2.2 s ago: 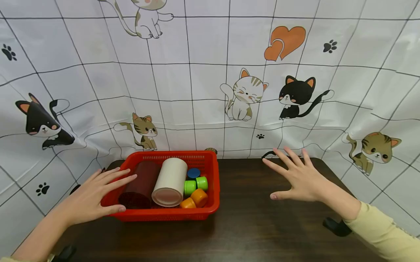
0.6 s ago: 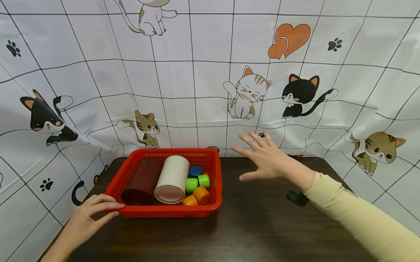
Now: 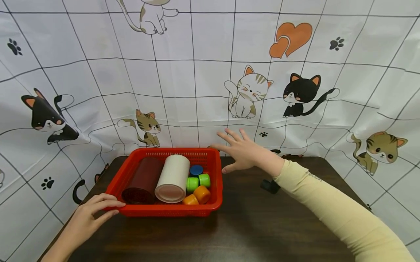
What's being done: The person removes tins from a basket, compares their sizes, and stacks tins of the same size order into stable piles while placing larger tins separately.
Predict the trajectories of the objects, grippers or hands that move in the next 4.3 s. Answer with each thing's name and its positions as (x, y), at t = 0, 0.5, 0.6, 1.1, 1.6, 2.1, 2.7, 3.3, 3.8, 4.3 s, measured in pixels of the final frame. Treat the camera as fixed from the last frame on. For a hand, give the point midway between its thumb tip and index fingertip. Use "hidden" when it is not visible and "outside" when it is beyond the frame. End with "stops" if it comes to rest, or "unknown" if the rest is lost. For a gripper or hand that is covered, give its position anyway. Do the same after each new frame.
right hand: (214, 157) (204, 153) (202, 153) (195, 153) (193, 159) (194, 164) (195, 168) (196, 169) (196, 171) (195, 173)

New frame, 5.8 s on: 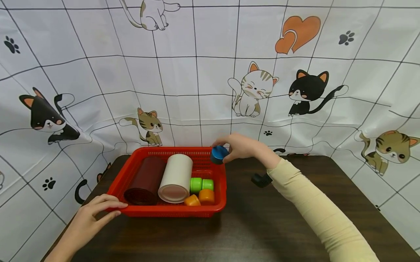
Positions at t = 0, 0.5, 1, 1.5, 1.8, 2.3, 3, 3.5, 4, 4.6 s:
small blue tin: (219, 154) (231, 162) (243, 171) (244, 179) (245, 185) (248, 190) (247, 193) stops
right hand: (215, 154) (225, 162) (238, 170) (240, 178) (241, 185) (243, 189) (243, 191) (244, 192) (241, 189) (232, 168)

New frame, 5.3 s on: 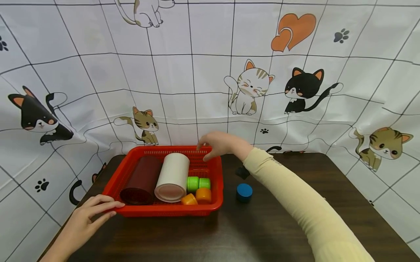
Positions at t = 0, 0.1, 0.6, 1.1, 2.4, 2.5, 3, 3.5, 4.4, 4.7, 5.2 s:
small green tin: (205, 183) (205, 183) (205, 183) (205, 183) (204, 178) (205, 178) (204, 177) (204, 169) (199, 165) (205, 164) (223, 163)
right hand: (199, 155) (196, 156) (191, 170) (197, 174) (197, 171) (197, 171) (198, 174) (199, 168) (197, 165) (198, 164) (219, 163)

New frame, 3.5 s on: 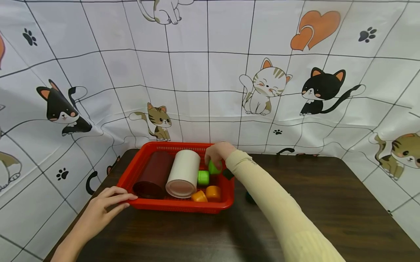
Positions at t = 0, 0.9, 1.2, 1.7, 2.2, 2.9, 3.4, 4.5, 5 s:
small green tin: (215, 167) (211, 163) (217, 163) (236, 162) (249, 169) (256, 180) (257, 185) stops
right hand: (210, 167) (209, 163) (210, 162) (231, 162) (244, 169) (251, 178) (252, 184) stops

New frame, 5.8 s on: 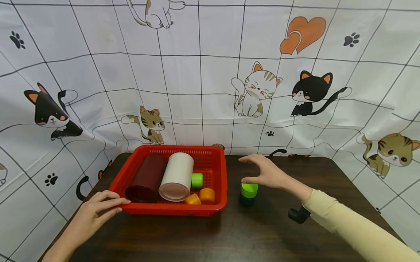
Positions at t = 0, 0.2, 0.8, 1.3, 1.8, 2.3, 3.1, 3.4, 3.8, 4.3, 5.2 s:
small green tin: (198, 180) (198, 180) (198, 180) (198, 180) (198, 180) (198, 181) (200, 180) (201, 178) (199, 168) (203, 162) (228, 159)
right hand: (238, 170) (231, 165) (205, 162) (196, 166) (195, 173) (195, 176) (197, 179) (198, 177) (197, 169) (200, 163) (223, 159)

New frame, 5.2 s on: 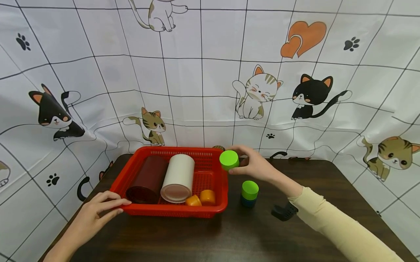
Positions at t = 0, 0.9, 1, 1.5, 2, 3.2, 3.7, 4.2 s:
small green tin: (229, 160) (247, 168) (248, 169) (250, 177) (250, 180) stops
right hand: (224, 161) (243, 168) (244, 169) (247, 177) (246, 179) (249, 181) stops

